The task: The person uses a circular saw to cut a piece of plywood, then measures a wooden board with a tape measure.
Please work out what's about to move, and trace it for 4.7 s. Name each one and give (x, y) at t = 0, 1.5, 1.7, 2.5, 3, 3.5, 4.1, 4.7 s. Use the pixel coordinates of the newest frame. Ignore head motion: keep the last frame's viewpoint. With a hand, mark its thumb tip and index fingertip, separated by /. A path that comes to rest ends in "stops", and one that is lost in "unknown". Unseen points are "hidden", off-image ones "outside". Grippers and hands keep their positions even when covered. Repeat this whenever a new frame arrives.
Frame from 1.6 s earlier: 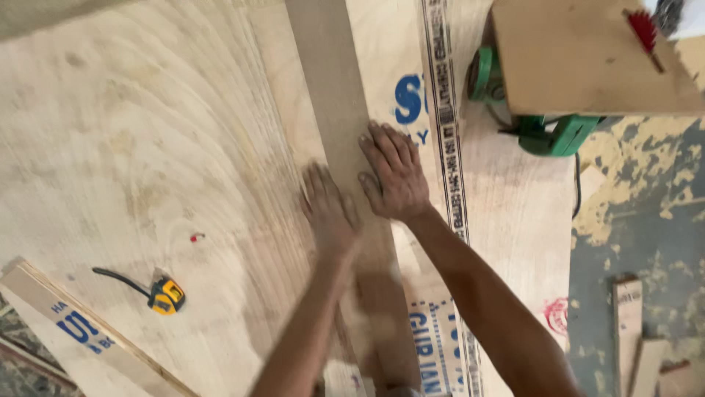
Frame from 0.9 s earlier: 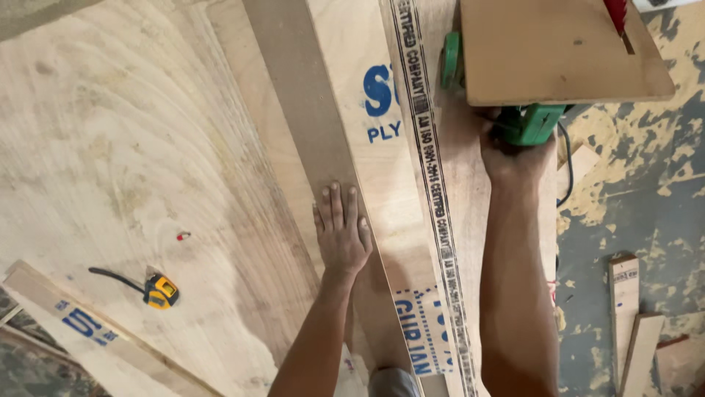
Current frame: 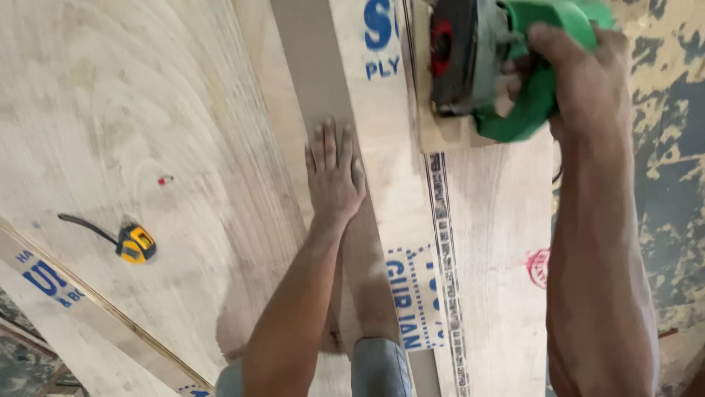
green circular saw with wooden base plate: (501, 64) outside outside outside outside (461, 396) (458, 367) (454, 324)
long grey-brown straightedge strip: (322, 94) (365, 250) (365, 243) (362, 241) (359, 228) (359, 234) (359, 229) (348, 184)
left hand: (356, 160)/(345, 125) (394, 321)/(383, 262) (394, 324)/(382, 263) (394, 326)/(382, 266) (386, 309)/(383, 262) (392, 326)/(383, 268) (392, 327)/(383, 269) (388, 250)/(379, 220)
right hand: (547, 25)/(533, 30) outside outside (454, 388)/(462, 385) (452, 375)/(459, 372) (448, 353)/(455, 350) (443, 318)/(449, 321) (440, 297)/(454, 288)

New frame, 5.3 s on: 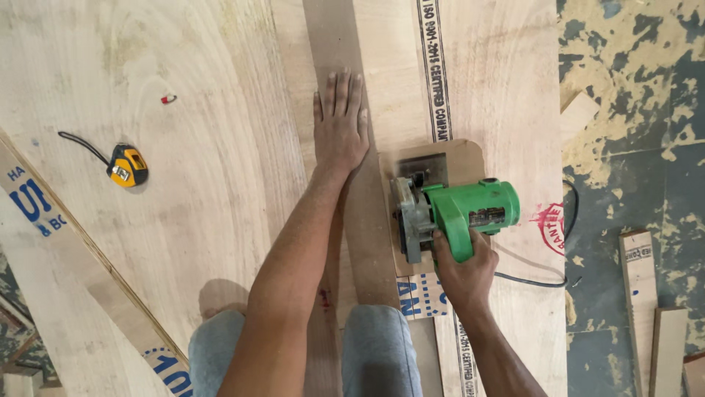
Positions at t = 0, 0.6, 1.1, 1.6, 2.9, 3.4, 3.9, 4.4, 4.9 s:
green circular saw with wooden base plate: (449, 210) (444, 143) (436, 95) (432, 46) outside outside outside outside outside
long grey-brown straightedge strip: (339, 68) (338, 65) (338, 59) (338, 59) (335, 51) (335, 42) (337, 37) (335, 35) (336, 30)
left hand: (362, 109)/(357, 75) (364, 108)/(358, 75) (365, 110)/(359, 74) (364, 109)/(359, 76) outside outside outside outside outside
right hand: (438, 234)/(447, 240) (435, 160)/(443, 167) (427, 100)/(431, 111) (422, 43)/(427, 51) outside/(423, 11) outside outside outside outside

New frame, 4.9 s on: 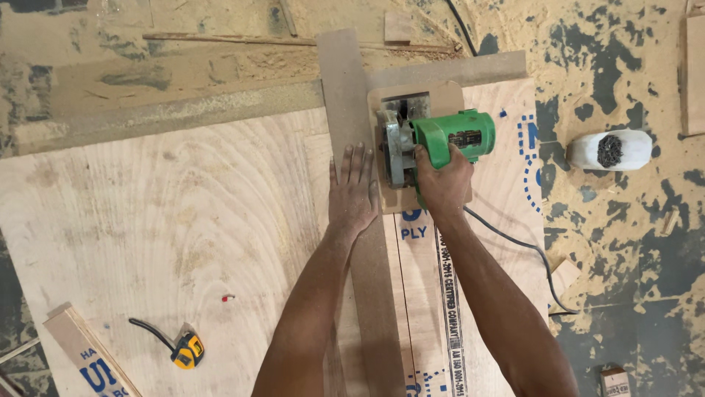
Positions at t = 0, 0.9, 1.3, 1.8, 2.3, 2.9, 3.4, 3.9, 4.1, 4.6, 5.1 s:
green circular saw with wooden base plate: (433, 139) (431, 80) (467, 174) (526, 224) (501, 236) (501, 236) (501, 236) hidden hidden hidden hidden
long grey-brown straightedge strip: (370, 259) (368, 248) (372, 249) (379, 259) (376, 298) outside outside stops
plywood strip with blue dotted print: (420, 287) (420, 287) (420, 287) (420, 287) (417, 268) (408, 302) (197, 360) (244, 327) (263, 330) (262, 324) (253, 328)
plywood strip printed with blue 100%: (94, 364) (94, 364) (94, 364) (94, 364) (94, 364) (94, 364) (94, 364) (94, 364) (94, 364) outside outside
left hand: (373, 182)/(368, 152) (374, 184)/(368, 152) (373, 183)/(368, 153) (375, 182)/(368, 151) (367, 218)/(358, 195) outside outside outside outside outside outside
right hand: (419, 147)/(431, 154) (428, 79)/(431, 85) (522, 190)/(510, 188) (534, 248)/(527, 242) (423, 381)/(440, 377) outside outside outside outside outside outside

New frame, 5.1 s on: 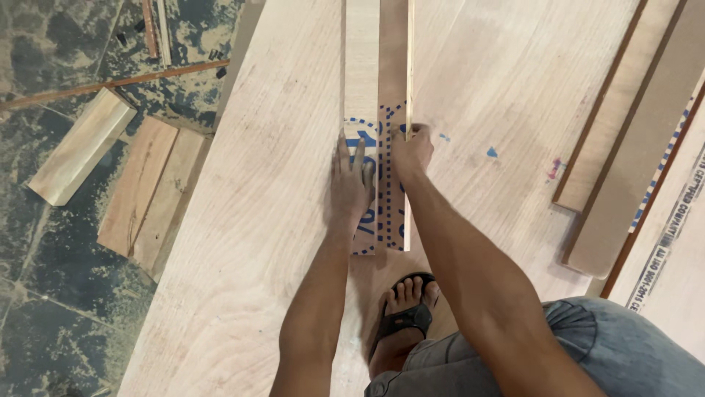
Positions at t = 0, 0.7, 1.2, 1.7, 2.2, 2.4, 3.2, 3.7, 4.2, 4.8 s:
plywood strip with blue dotted print: (394, 94) (324, 100) (327, 100) (346, 97) (345, 129) (344, 114) (346, 82) (344, 108) stops
plywood strip printed with blue 100%: (361, 88) (359, 98) (356, 97) (377, 94) (380, 120) (379, 107) (379, 80) (379, 106) stops
left hand: (370, 162)/(361, 139) (318, 159)/(299, 138) (337, 156)/(322, 127) (360, 152)/(346, 120) (372, 238)/(363, 193) (371, 237)/(365, 195) (369, 232)/(365, 195) (369, 233)/(365, 196) (370, 235)/(365, 197) (370, 232)/(352, 190)
right hand: (395, 127)/(411, 132) (335, 145)/(356, 136) (387, 138)/(389, 105) (376, 146)/(389, 110) (377, 156)/(388, 131) (377, 149)/(387, 124) (375, 146)/(387, 121) (375, 156)/(386, 128) stops

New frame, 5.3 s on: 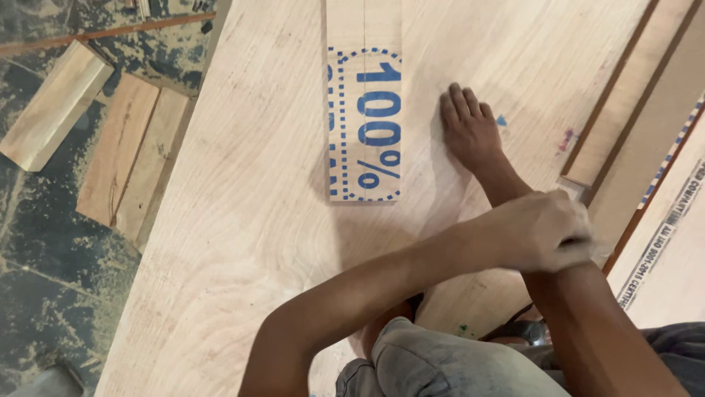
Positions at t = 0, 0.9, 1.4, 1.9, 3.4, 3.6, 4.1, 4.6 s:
long grey-brown straightedge strip: (650, 121) (650, 121) (650, 121) (639, 141) (546, 38) (536, 60) stops
left hand: (604, 248)/(581, 243) (595, 225)/(558, 226) outside (588, 200)/(580, 180) outside outside outside (482, 15)/outside
right hand: (450, 119)/(449, 93) (465, 137)/(462, 106) (677, 81)/(679, 71) (560, 221)/(634, 205) outside outside outside (686, 0)/(680, 12)

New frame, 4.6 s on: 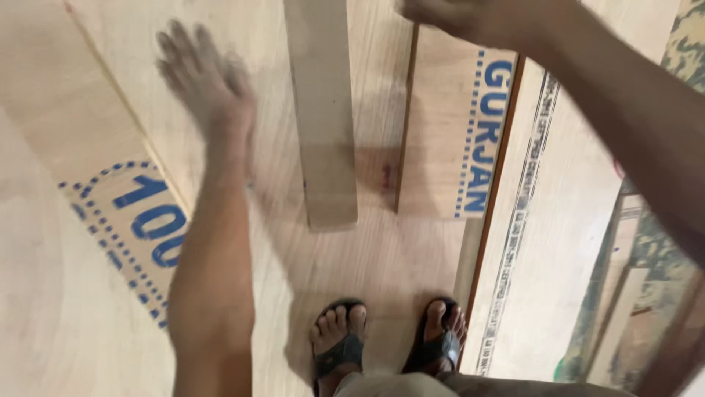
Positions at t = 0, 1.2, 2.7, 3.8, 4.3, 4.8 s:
yellow and black tape measure: hidden (407, 246) (379, 194) (383, 192) (389, 216) (420, 242)
small red pencil stub: hidden hidden (502, 201) (505, 197) (486, 209) (464, 224)
left hand: (235, 62)/(203, 33) (429, 237)/(401, 215) (394, 189)/(388, 179) (401, 187)/(392, 180) (390, 179)/(393, 175) (428, 217)/(426, 185)
right hand: (419, 15)/(432, 14) (417, 224)/(404, 223) (483, 185)/(491, 190) (491, 188)/(494, 184) (500, 196)/(499, 186) (473, 209)/(464, 201)

